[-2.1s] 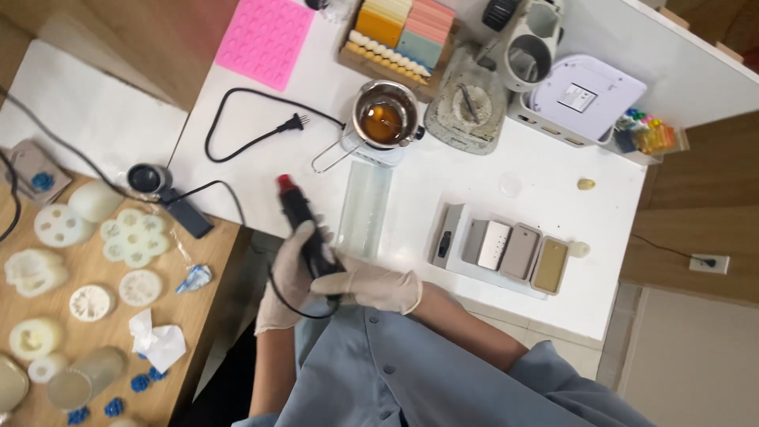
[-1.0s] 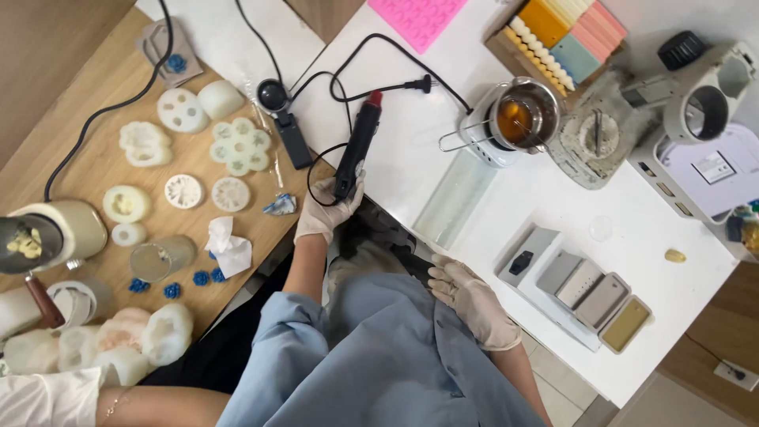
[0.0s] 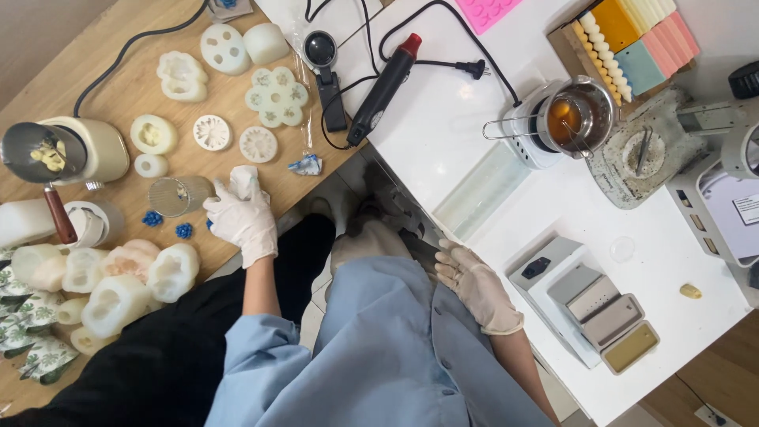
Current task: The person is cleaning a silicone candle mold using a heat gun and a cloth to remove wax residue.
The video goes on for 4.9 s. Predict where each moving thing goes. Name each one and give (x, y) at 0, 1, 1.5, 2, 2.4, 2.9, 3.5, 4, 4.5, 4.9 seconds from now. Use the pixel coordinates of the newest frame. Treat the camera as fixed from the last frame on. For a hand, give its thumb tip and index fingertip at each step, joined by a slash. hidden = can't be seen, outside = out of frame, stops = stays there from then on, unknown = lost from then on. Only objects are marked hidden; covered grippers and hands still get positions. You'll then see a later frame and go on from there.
white tissue cloth: (245, 185) (415, 209) (424, 227) (436, 209) (457, 247) (490, 199) (489, 148) (489, 146) (478, 151) (478, 159)
left hand: (253, 179)/(220, 182) (405, 183)/(412, 185) (419, 188)/(423, 203) (422, 185)/(421, 184) (447, 238)/(452, 218) (426, 227)/(410, 217) (420, 218)/(404, 205) (411, 215)/(396, 200) (416, 227)/(400, 216) (417, 222)/(409, 215)
right hand: (459, 249)/(443, 244) (428, 213)/(422, 200) (476, 201)/(466, 195) (458, 203)/(459, 197) (482, 221)/(478, 204) (502, 204)/(515, 192) (469, 168)/(482, 140) (472, 166)/(486, 139) (465, 160)/(478, 141) (455, 176)/(473, 153)

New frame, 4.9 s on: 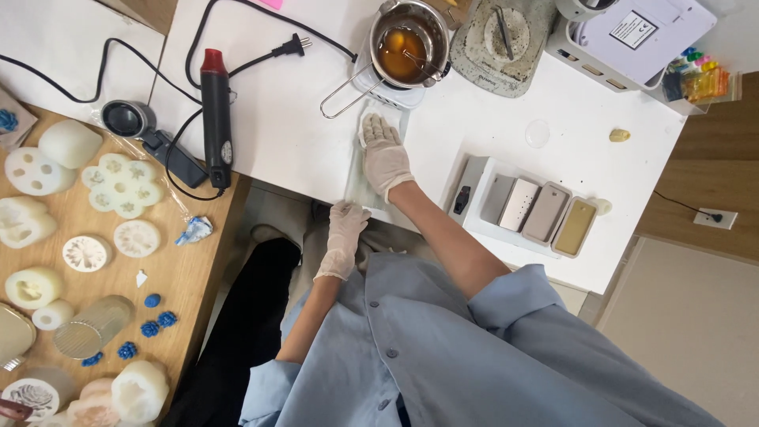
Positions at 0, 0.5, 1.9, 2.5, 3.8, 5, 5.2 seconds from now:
white tissue cloth: (377, 119) (378, 137) (372, 179) (438, 209) (659, 195) (736, 176) (701, 93)
long translucent silicone candle mold: (369, 164) (369, 164) (369, 164) (369, 164) (721, 148) outside outside
left hand: (359, 205)/(351, 201) (362, 204)/(355, 202) (329, 198)/(352, 196) (335, 170)/(357, 186) (617, 136)/(650, 116) outside outside
right hand: (364, 147)/(369, 117) (365, 166)/(368, 137) (360, 209)/(360, 179) (475, 204)/(445, 191) (719, 177)/(706, 158) outside (688, 104)/(735, 68)

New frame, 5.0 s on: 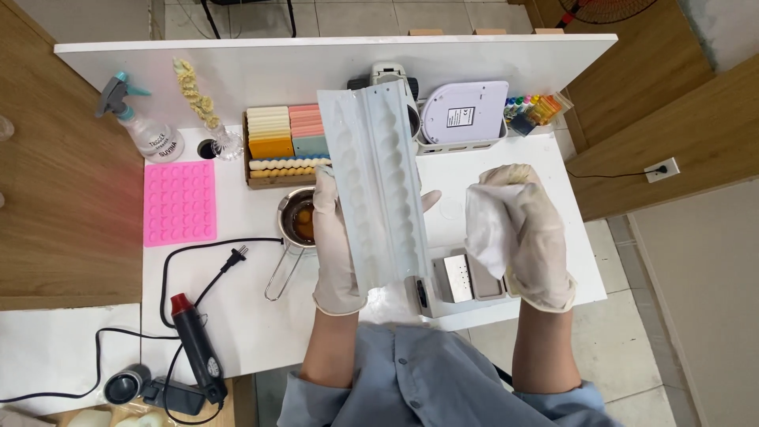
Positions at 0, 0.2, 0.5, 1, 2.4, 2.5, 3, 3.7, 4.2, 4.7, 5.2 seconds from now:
white tissue cloth: (490, 228) (410, 221) (396, 202) (414, 181) (436, 172) (465, 162) (437, 219) (401, 199) (407, 177) (427, 139) (476, 183)
long translucent silicone candle mold: (377, 190) (381, 185) (396, 181) (420, 193) (410, 233) (408, 230) (398, 218) (403, 189) (419, 182) (429, 204) (402, 216)
left hand: (320, 166)/(382, 136) (341, 179)/(384, 152) (357, 194)/(387, 179) (403, 211)/(392, 164) (402, 222)/(405, 179) (391, 209)/(410, 179) (368, 190)/(399, 166) (360, 192)/(388, 179) (380, 196)/(401, 173) (428, 209)/(411, 157) (365, 175)/(411, 155)
right hand: (508, 197)/(490, 185) (411, 228)/(412, 203) (397, 214)/(402, 199) (413, 195)/(422, 181) (432, 138)/(438, 124) (468, 122)/(478, 110) (463, 191)/(465, 176) (384, 241)/(378, 201) (394, 226)/(395, 182) (419, 196)/(429, 144) (502, 168)/(494, 146)

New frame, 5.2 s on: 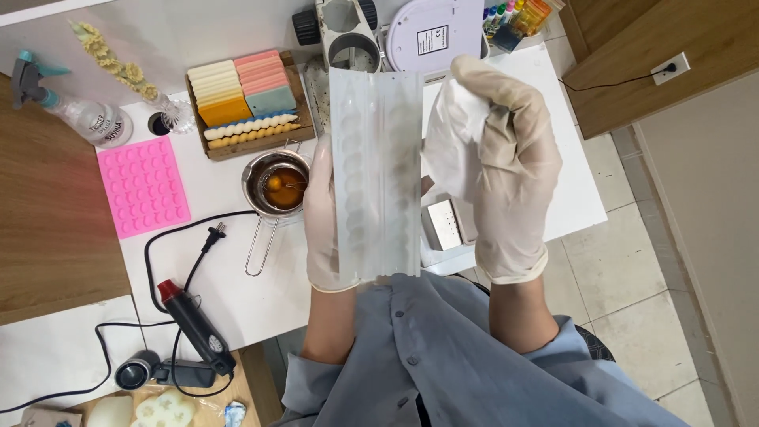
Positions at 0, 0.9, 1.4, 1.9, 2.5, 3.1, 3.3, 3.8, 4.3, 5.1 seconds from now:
white tissue cloth: (454, 136) (369, 93) (363, 148) (356, 208) (377, 192) (354, 207) (366, 240) (342, 99) (341, 200) (385, 214)
long translucent silicone candle mold: (377, 176) (384, 195) (387, 183) (377, 176) (365, 165) (365, 173) (366, 177) (391, 205) (370, 183) (365, 215)
left hand: (327, 134)/(379, 105) (351, 160)/(369, 124) (341, 154)/(371, 137) (327, 148)/(361, 123) (318, 136)/(353, 100) (313, 153)/(353, 114) (317, 150)/(359, 116) (347, 151)/(382, 127) (326, 150)/(346, 102) (330, 173)/(366, 160)
right hand: (483, 116)/(475, 87) (369, 120)/(377, 105) (369, 168)/(363, 144) (371, 224)/(357, 208) (369, 188)/(363, 152) (361, 240)/(346, 210) (375, 272)/(358, 230) (372, 139)/(347, 106) (369, 249)/(341, 211) (406, 236)/(392, 224)

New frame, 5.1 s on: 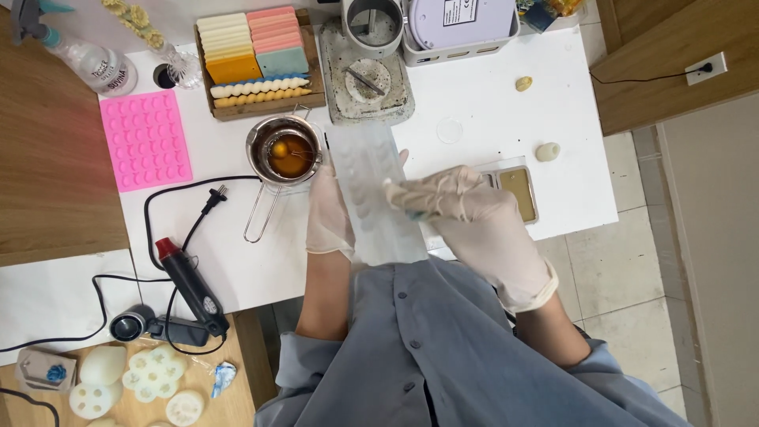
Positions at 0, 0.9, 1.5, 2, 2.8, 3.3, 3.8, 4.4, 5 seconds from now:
white tissue cloth: (395, 192) (368, 190) (471, 160) (394, 51) (455, 147) (466, 128) (449, 113) (397, 116) (406, 134)
long translucent silicone candle mold: (374, 192) (344, 110) (359, 131) (399, 151) (404, 218) (401, 228) (394, 226) (395, 221) (385, 219)
left hand: (339, 145)/(378, 134) (283, 105)/(361, 50) (310, 119)/(377, 57) (374, 146)/(376, 80) (375, 182)/(413, 140) (373, 177)/(420, 150) (371, 159)/(423, 133) (380, 150)/(377, 91) (386, 177)/(383, 124)
right hand: (416, 217)/(401, 203) (388, 236)/(358, 204) (485, 200)/(484, 168) (389, 141)/(393, 91) (438, 136)/(429, 114) (435, 98)/(428, 76) (434, 95)/(420, 65) (401, 110)/(396, 73) (410, 118)/(399, 112)

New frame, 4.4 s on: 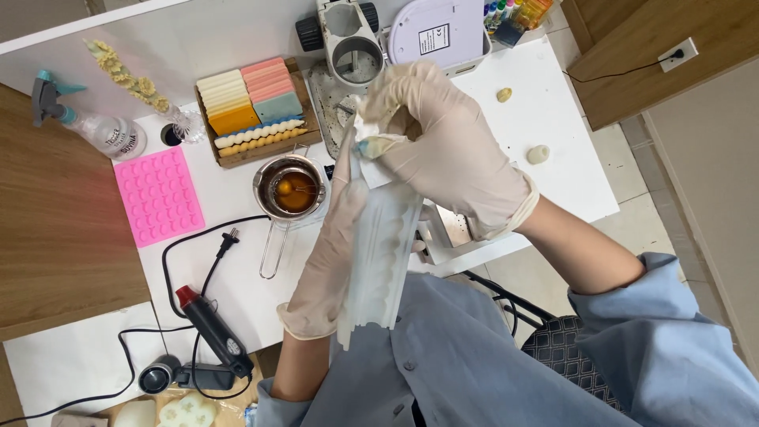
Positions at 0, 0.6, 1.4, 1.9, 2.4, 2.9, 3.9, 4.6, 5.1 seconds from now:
white tissue cloth: (372, 148) (385, 162) (414, 153) (395, 167) (408, 155) (422, 181) (376, 173) (406, 166) (401, 163)
long translucent silicone candle mold: (382, 243) (374, 242) (366, 245) (354, 270) (363, 268) (357, 277) (358, 274) (351, 280) (355, 266)
left hand: (356, 180)/(354, 128) (369, 204)/(364, 156) (349, 208)/(372, 164) (345, 226)/(380, 187) (345, 217)/(402, 204) (360, 227)/(399, 210) (355, 212)/(389, 196) (366, 225)/(394, 205) (353, 216)/(382, 188)
right hand: (375, 143)/(366, 112) (387, 148)/(376, 144) (400, 140)/(392, 130) (397, 176)/(378, 162) (403, 162)/(383, 148) (417, 189)/(398, 179) (373, 187)/(371, 173) (397, 180)/(385, 169) (390, 180)/(387, 165)

